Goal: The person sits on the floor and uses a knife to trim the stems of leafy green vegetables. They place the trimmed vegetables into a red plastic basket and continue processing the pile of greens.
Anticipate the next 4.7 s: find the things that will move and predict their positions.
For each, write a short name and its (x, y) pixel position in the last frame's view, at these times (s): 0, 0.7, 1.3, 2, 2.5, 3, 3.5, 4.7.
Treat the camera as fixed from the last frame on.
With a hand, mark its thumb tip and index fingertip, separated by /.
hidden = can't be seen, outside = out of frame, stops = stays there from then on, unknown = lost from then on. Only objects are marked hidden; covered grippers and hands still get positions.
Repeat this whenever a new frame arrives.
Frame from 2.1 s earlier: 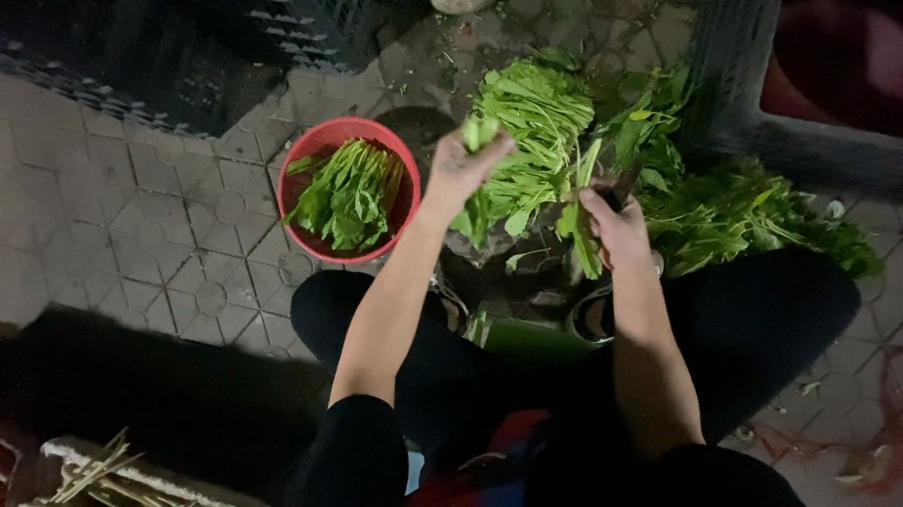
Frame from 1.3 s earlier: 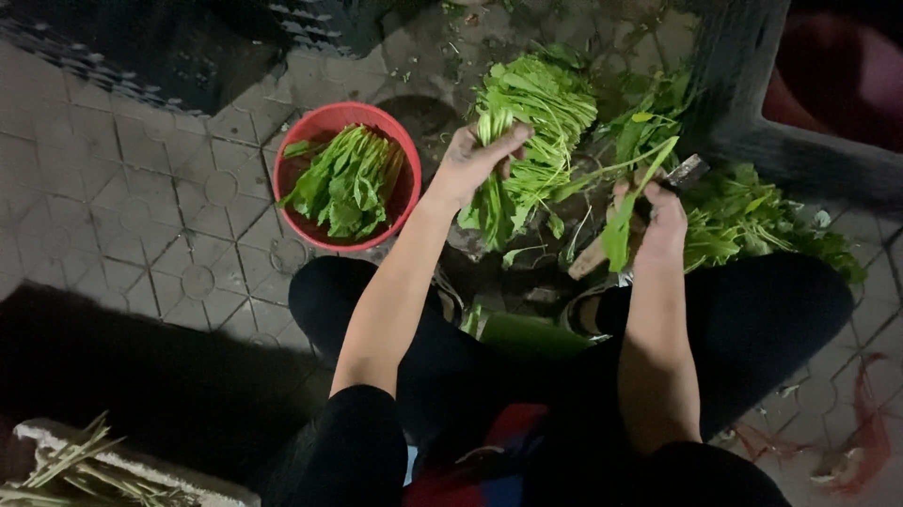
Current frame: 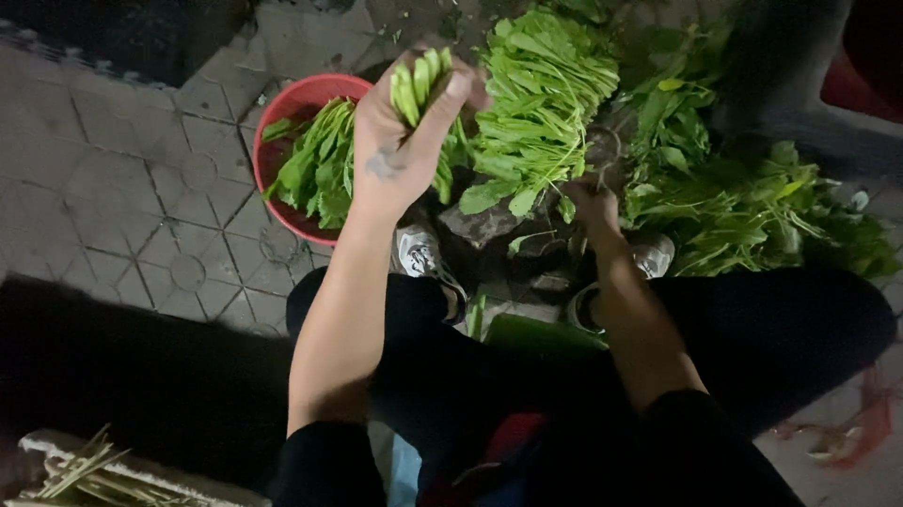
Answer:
bunch of leafy greens with aligned stems: (430, 120) (391, 108) (481, 147) (516, 188) (532, 202) (534, 209) (550, 220) (416, 120)
knife with dark handle: (584, 225) (612, 196) (650, 156) (601, 238) (616, 222) (609, 200) (612, 199) (597, 201)
left hand: (462, 86)/(470, 71) (403, 65)/(406, 59) (547, 143)/(515, 149) (557, 191)/(515, 152) (570, 194)/(535, 172) (554, 185)/(534, 208) (561, 173)/(538, 194) (406, 58)/(417, 85)
right hand: (569, 186)/(573, 183) (564, 127)/(576, 127) (629, 143)/(627, 150) (613, 174)/(598, 158) (674, 164)/(655, 182) (581, 175)/(600, 169) (573, 186)/(583, 174) (601, 141)/(603, 146)

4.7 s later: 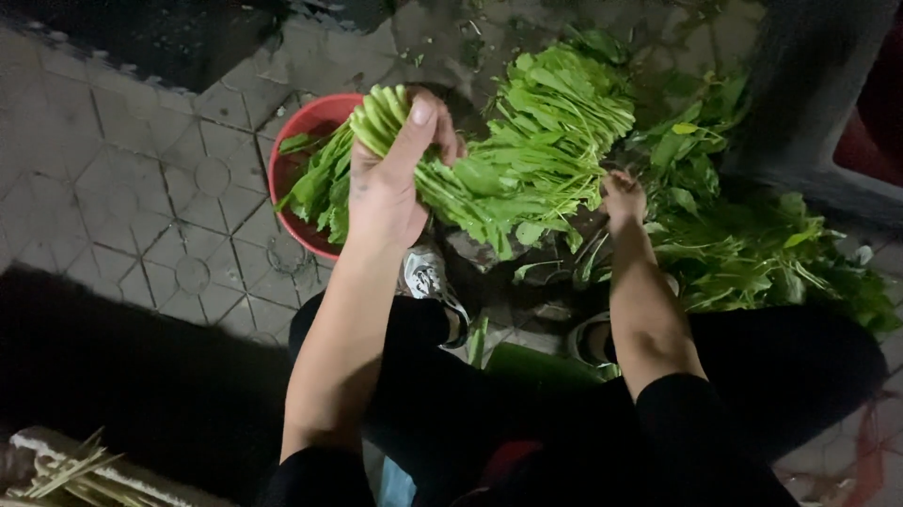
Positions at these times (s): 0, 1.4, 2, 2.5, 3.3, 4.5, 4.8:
bunch of leafy greens with aligned stems: (435, 169) (528, 223) (536, 239) (545, 240) (554, 255) (439, 170) (392, 133)
knife with dark handle: (598, 232) (603, 295) (600, 292) (640, 264) (608, 245) (600, 246) (610, 236)
left hand: (430, 113)/(438, 134) (551, 230)/(567, 195) (576, 242)/(545, 204) (596, 229)/(559, 209) (605, 221)/(568, 204) (436, 131)/(453, 116) (368, 83)/(391, 73)
right hand: (606, 174)/(607, 179) (610, 239)/(604, 244) (618, 232)/(610, 248) (624, 228)/(622, 225) (595, 234)/(602, 220) (610, 212)/(604, 212) (583, 179)/(590, 181)

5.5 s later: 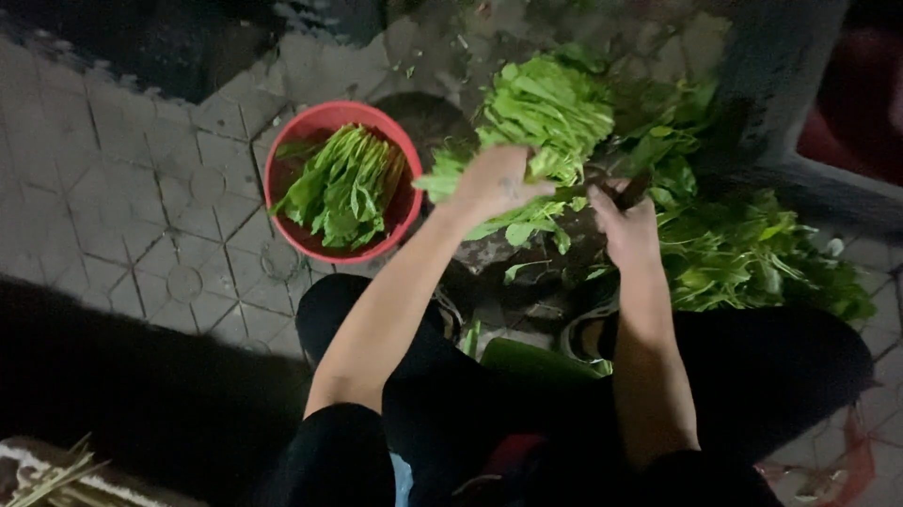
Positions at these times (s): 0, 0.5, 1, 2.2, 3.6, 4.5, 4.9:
bunch of leafy greens with aligned stems: (494, 180) (512, 213) (511, 211) (530, 240) (404, 150) (519, 235) (525, 232)
knife with dark handle: (625, 200) (618, 236) (572, 268) (576, 245) (582, 249) (610, 227) (599, 235)
left hand: (555, 186)/(522, 176) (543, 192)/(511, 206) (530, 203)/(503, 213) (552, 193)/(535, 195) (410, 102)/(409, 95) (565, 222)/(546, 215) (559, 198)/(558, 206)
right hand: (591, 189)/(595, 196) (598, 210)/(603, 234) (582, 210)/(570, 209) (551, 231)/(556, 219) (565, 203)/(567, 199) (572, 218)/(576, 212) (568, 214)/(571, 234)

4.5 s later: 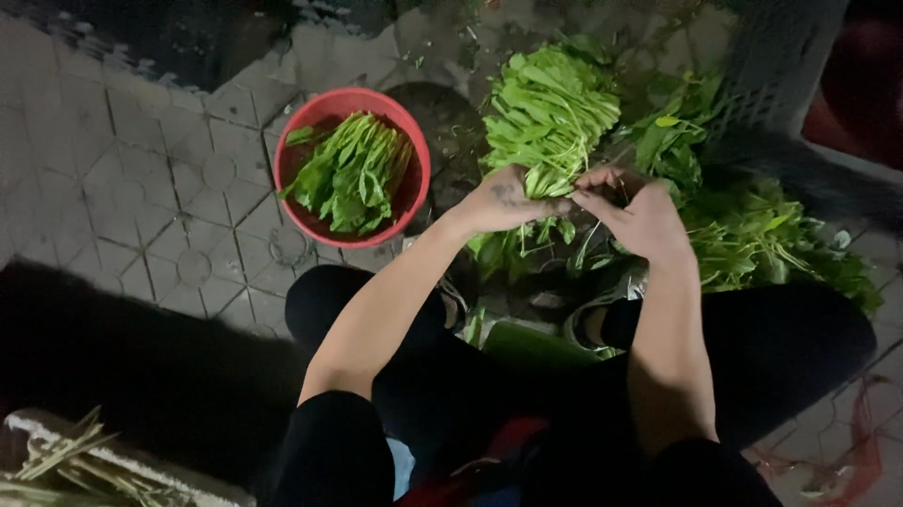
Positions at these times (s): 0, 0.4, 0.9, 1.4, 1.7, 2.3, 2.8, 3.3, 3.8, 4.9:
bunch of leafy greens with aligned stems: (525, 214) (531, 206) (537, 214) (532, 188) (471, 160) (465, 124) (528, 189) (530, 204) (536, 217) (537, 213)
knife with dark handle: (615, 204) (605, 215) (601, 227) (667, 183) (583, 248) (609, 201) (614, 226) (589, 245) (591, 251) (630, 218)
left hand: (571, 199)/(552, 196) (566, 171)/(564, 181) (584, 201)/(575, 194) (561, 161)/(570, 175) (472, 105)/(482, 132) (494, 107)/(490, 113) (570, 197)/(555, 158) (559, 198)/(520, 164) (567, 198)/(527, 155) (552, 180)/(550, 180)
right hand: (578, 196)/(582, 190) (573, 194)/(576, 214) (586, 188)/(588, 196) (655, 161)/(645, 175) (571, 200)/(576, 211) (584, 185)/(588, 188) (599, 182)/(590, 204) (610, 195)/(590, 181) (624, 190)/(610, 190) (603, 200)/(611, 196)

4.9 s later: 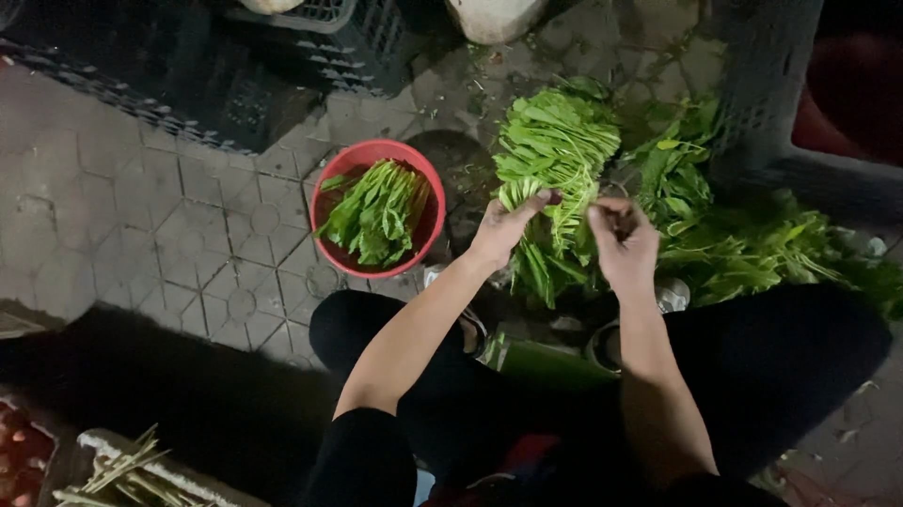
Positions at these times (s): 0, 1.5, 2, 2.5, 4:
bunch of leafy greens with aligned stems: (536, 232) (411, 141) (461, 170) (535, 226) (536, 234)
knife with dark handle: (621, 228) (594, 279) (598, 224) (591, 249) (591, 236)
left hand: (546, 200)/(545, 202) (425, 115)/(426, 118) (482, 142)/(480, 155) (561, 222)/(541, 218) (568, 201)/(553, 227)
right hand: (593, 214)/(601, 210) (590, 230)/(594, 237) (581, 203)/(590, 217) stops

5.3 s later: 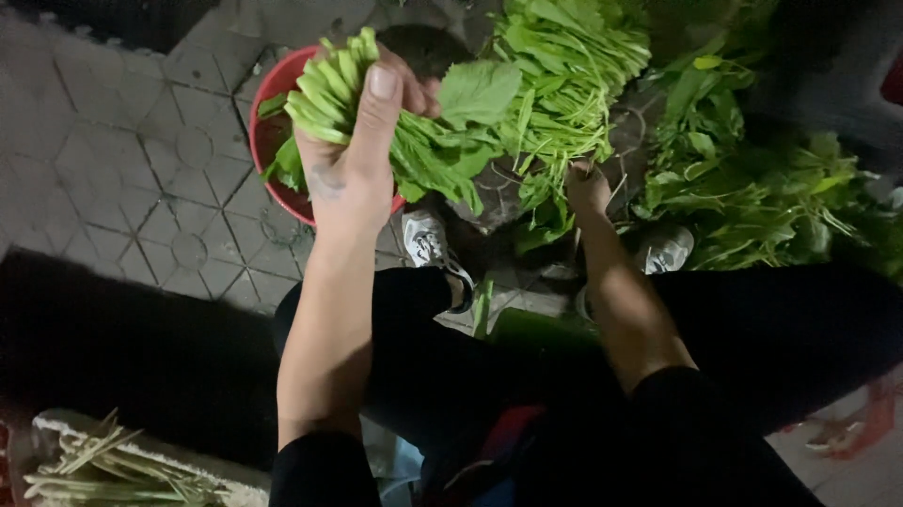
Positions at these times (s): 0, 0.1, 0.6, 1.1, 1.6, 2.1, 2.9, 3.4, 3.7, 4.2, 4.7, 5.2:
bunch of leafy greens with aligned stems: (395, 127) (393, 122) (522, 168) (534, 188) (542, 221) (540, 212) (426, 159) (197, 131) (262, 119) (519, 174) (522, 200) (523, 224)
knife with dark handle: (577, 228) (567, 230) (612, 169) (605, 206) (593, 256) (587, 208) (601, 223) (553, 209) (591, 179) (596, 191) (605, 236) (584, 244)
left hand: (389, 81)/(409, 96) (392, 84)/(399, 67) (561, 154)/(552, 132) (564, 152)/(557, 147) (591, 192)/(570, 160) (580, 178)/(574, 164) (420, 107)/(430, 95) (99, 94)/(112, 76) (209, 78)/(212, 60) (571, 172)/(554, 154) (548, 175)/(489, 128) (555, 218)/(531, 179)
right hand: (575, 168)/(574, 177) (567, 171)/(569, 179) (578, 158)/(588, 165) (583, 187)/(587, 183) (595, 189)/(582, 181) (565, 197)/(579, 187) (609, 162)/(602, 172) (542, 175)/(540, 178) (576, 194)/(558, 187) (568, 185)/(568, 186) (621, 190)/(593, 174) (607, 186)/(593, 178)

